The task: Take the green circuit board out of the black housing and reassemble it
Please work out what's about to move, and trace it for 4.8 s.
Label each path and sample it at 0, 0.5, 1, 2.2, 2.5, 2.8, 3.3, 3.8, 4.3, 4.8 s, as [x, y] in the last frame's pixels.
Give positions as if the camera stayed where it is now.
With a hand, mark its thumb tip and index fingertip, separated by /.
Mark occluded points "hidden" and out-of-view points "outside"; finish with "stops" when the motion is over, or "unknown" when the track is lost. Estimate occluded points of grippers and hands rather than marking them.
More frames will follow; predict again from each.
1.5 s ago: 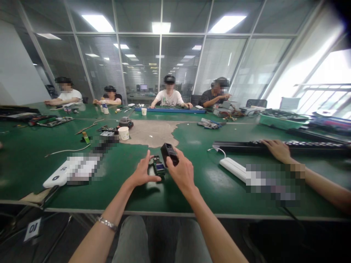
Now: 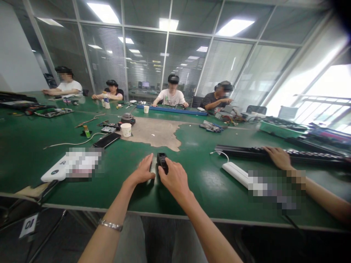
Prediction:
black plastic housing: [162, 162] [162, 164] [180, 163] [161, 164] [160, 164] [169, 157] [182, 166] [168, 161] [161, 164] [171, 158]
left hand: [154, 175]/[154, 154] [154, 177]/[154, 152] [165, 183]/[155, 152] [160, 179]/[157, 159] [159, 179]/[158, 158] [163, 182]/[158, 158] [165, 180]/[160, 159] [164, 181]/[159, 160] [159, 178]/[154, 155] [164, 181]/[156, 156]
right hand: [162, 167]/[165, 161] [162, 167]/[167, 158] [181, 168]/[185, 160] [161, 168]/[165, 164] [161, 170]/[165, 161] [170, 162]/[174, 153] [182, 170]/[187, 162] [168, 165]/[172, 158] [161, 170]/[166, 162] [174, 162]/[177, 154]

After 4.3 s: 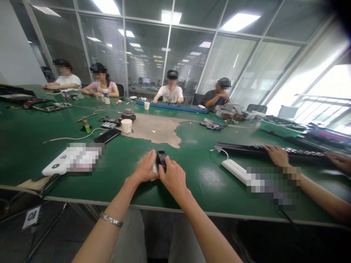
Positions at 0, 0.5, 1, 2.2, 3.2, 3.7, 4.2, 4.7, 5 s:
black plastic housing: [162, 160] [172, 154] [183, 159] [168, 157] [167, 154] [185, 162] [185, 159] [165, 156] [162, 159]
right hand: [162, 166]/[167, 158] [175, 157]/[178, 150] [186, 162]/[190, 154] [169, 161]/[173, 153] [169, 159]/[172, 150] [186, 167]/[190, 159] [187, 163]/[191, 155] [167, 158]/[169, 150] [162, 164]/[165, 157]

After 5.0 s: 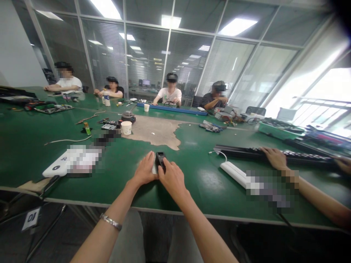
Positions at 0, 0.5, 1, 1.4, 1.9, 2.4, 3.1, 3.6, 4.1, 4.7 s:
black plastic housing: [161, 161] [161, 159] [183, 163] [182, 164] [165, 157] [160, 162] [182, 160] [179, 155] [163, 160] [168, 152]
left hand: [160, 174]/[155, 153] [161, 176]/[154, 151] [167, 176]/[156, 153] [167, 176]/[158, 155] [164, 178]/[154, 152] [159, 176]/[154, 153] [167, 179]/[157, 154] [168, 177]/[157, 153] [162, 175]/[154, 149] [165, 178]/[156, 153]
right hand: [161, 166]/[164, 159] [162, 164]/[166, 155] [185, 168]/[188, 161] [184, 168]/[187, 161] [166, 160]/[169, 154] [160, 168]/[165, 160] [183, 163]/[187, 157] [182, 159]/[185, 151] [164, 165]/[166, 160] [170, 157]/[173, 148]

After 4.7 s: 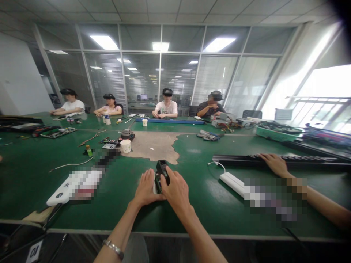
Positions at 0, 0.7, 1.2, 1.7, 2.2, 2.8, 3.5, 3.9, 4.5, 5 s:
black plastic housing: [163, 171] [183, 182] [162, 174] [159, 180] [158, 178] [183, 183] [162, 177] [158, 181] [160, 174] [180, 182]
left hand: [163, 197]/[154, 171] [166, 197]/[157, 173] [163, 197]/[154, 170] [156, 192]/[153, 169] [157, 190]/[153, 169] [165, 200]/[155, 172] [163, 198]/[156, 174] [156, 192]/[151, 170] [161, 195]/[152, 171] unknown
right hand: [165, 176]/[167, 167] [185, 188]/[188, 179] [164, 179]/[167, 170] [159, 187]/[163, 177] [159, 184]/[162, 174] [185, 188]/[189, 180] [163, 180]/[166, 171] [158, 189]/[161, 180] [162, 179]/[164, 171] [180, 186]/[186, 179]

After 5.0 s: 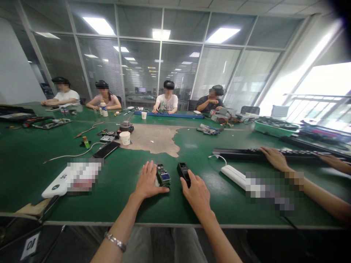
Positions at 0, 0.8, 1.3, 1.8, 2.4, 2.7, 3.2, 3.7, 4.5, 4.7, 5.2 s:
black plastic housing: [184, 174] [165, 168] [161, 172] [180, 166] [181, 170] [166, 168] [162, 172] [161, 173] [186, 168] [186, 174] [180, 168]
right hand: [184, 178]/[189, 171] [167, 171]/[169, 164] [162, 178]/[165, 169] [181, 170]/[184, 162] [183, 176]/[186, 167] [169, 173]/[171, 164] [162, 178]/[165, 169] [162, 178]/[166, 169] [188, 171]/[191, 164] [187, 179]/[191, 171] [183, 172]/[185, 164]

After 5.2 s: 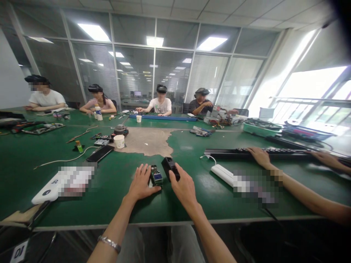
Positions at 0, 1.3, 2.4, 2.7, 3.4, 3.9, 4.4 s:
black plastic housing: [171, 169] [153, 175] [170, 174] [158, 169] [153, 172] [172, 173] [171, 175]
right hand: [173, 172]/[175, 164] [155, 180]/[157, 173] [171, 177]/[174, 169] [159, 172]/[162, 164] [154, 177]/[158, 168] [174, 177]/[178, 168] [172, 179]/[175, 170]

